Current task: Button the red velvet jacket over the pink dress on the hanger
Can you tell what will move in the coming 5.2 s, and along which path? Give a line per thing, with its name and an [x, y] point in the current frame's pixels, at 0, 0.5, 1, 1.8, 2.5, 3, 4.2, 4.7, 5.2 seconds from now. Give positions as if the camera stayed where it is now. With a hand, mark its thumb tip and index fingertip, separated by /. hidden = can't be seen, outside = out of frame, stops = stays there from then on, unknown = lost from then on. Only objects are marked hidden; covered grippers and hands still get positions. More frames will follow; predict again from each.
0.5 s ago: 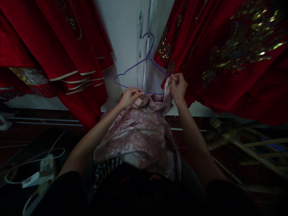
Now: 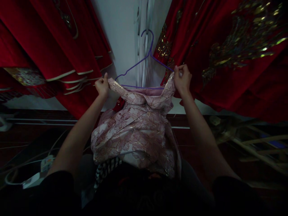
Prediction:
red velvet jacket: [119, 106] [119, 106] [119, 106] [119, 102] [120, 91] [115, 98] [120, 83] [120, 84] [133, 81]
left hand: [106, 73]/[107, 83] [106, 78]/[107, 87] [124, 62]/[119, 70] [118, 98]/[118, 99] [120, 63]/[117, 65] [110, 77]/[108, 77] [125, 69]/[123, 66] [126, 68]/[122, 66] [126, 69]/[123, 62]
right hand: [177, 66]/[175, 70] [177, 65]/[176, 68] [172, 69]/[171, 72] stops

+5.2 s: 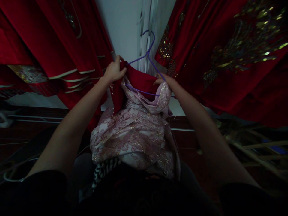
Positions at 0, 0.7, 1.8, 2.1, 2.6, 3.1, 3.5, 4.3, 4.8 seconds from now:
pink brocade dress: [136, 131] [133, 140] stops
red velvet jacket: [134, 81] [145, 80] [145, 79] [146, 86] [146, 87] [145, 86] [146, 86] [146, 86] [146, 88]
left hand: [128, 69]/[125, 62] [128, 75]/[127, 73] [127, 76]/[125, 76] [147, 94]/[147, 91] [143, 93]/[141, 90] [144, 95]/[146, 93] [146, 95]/[146, 94] [147, 96]/[147, 95] [144, 102]/[147, 96]

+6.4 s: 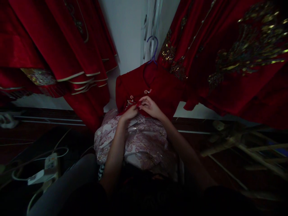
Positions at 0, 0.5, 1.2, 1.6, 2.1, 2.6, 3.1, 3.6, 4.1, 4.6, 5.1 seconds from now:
left hand: [143, 108]/[145, 106] [131, 104]/[131, 100] [133, 103]/[133, 99] [133, 102]/[132, 99] [132, 103]/[133, 99] [132, 102]/[133, 100] [127, 105]/[129, 102] [130, 112]/[127, 107] [130, 102]/[128, 101] [140, 113]/[141, 109] [141, 113]/[140, 112]
right hand: [139, 108]/[141, 103] [137, 103]/[137, 99] [137, 102]/[137, 100] [136, 101]/[136, 101] [136, 103]/[136, 103] [136, 103]/[134, 102] [144, 109]/[141, 108] [148, 114]/[146, 111] [149, 110]/[149, 109] [148, 111]/[148, 110] [144, 111]/[143, 109]

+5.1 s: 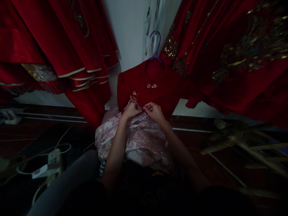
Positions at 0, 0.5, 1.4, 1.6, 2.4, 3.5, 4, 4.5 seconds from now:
left hand: [142, 110]/[141, 110] [143, 110]/[142, 110] [142, 111]/[144, 109] [141, 112]/[145, 108] [144, 113]/[143, 108] [135, 96]/[138, 96] [136, 97]/[137, 97] [138, 95]/[140, 96]
right hand: [145, 108]/[145, 107] [146, 108]/[145, 107] [144, 110]/[146, 108] [144, 111]/[145, 108] [148, 110]/[147, 108] [149, 115]/[149, 112] stops

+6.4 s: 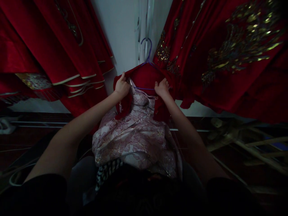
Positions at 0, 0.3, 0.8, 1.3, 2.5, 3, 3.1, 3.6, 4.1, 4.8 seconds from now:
red velvet jacket: [145, 82] [146, 80] [147, 86] [125, 99] [125, 99] [125, 99] [125, 99] [125, 99] [125, 99] [120, 106]
left hand: [134, 87]/[130, 89] [127, 79]/[127, 79] [125, 78]/[122, 80] [119, 79]/[116, 81] [140, 104]/[142, 103] [146, 102]/[146, 103] [149, 100]/[150, 102] [117, 86]/[118, 88] [113, 84]/[116, 88] [120, 92]/[121, 97]
right hand: [156, 81]/[161, 79] [168, 80]/[168, 81] [169, 86]/[171, 86] [180, 80]/[180, 80] [185, 88]/[184, 88] [179, 79]/[177, 80] [176, 75]/[175, 75] [173, 72]/[172, 72] [173, 71]/[172, 73] [171, 74]/[170, 77]

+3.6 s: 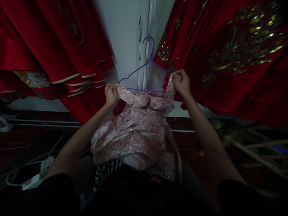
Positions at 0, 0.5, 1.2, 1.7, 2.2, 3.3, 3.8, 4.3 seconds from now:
red velvet jacket: [119, 107] [119, 107] [120, 105] [120, 106] [120, 106] [130, 89] [127, 88] [136, 82]
left hand: [117, 86]/[119, 88] [113, 83]/[116, 87] [120, 92]/[121, 96] [123, 102]/[125, 100] [122, 97]/[120, 93] [144, 59]/[141, 64] [137, 66]/[133, 68] [129, 76]/[128, 75]
right hand: [174, 72]/[173, 73] [174, 72]/[173, 74] [172, 74]/[171, 77] stops

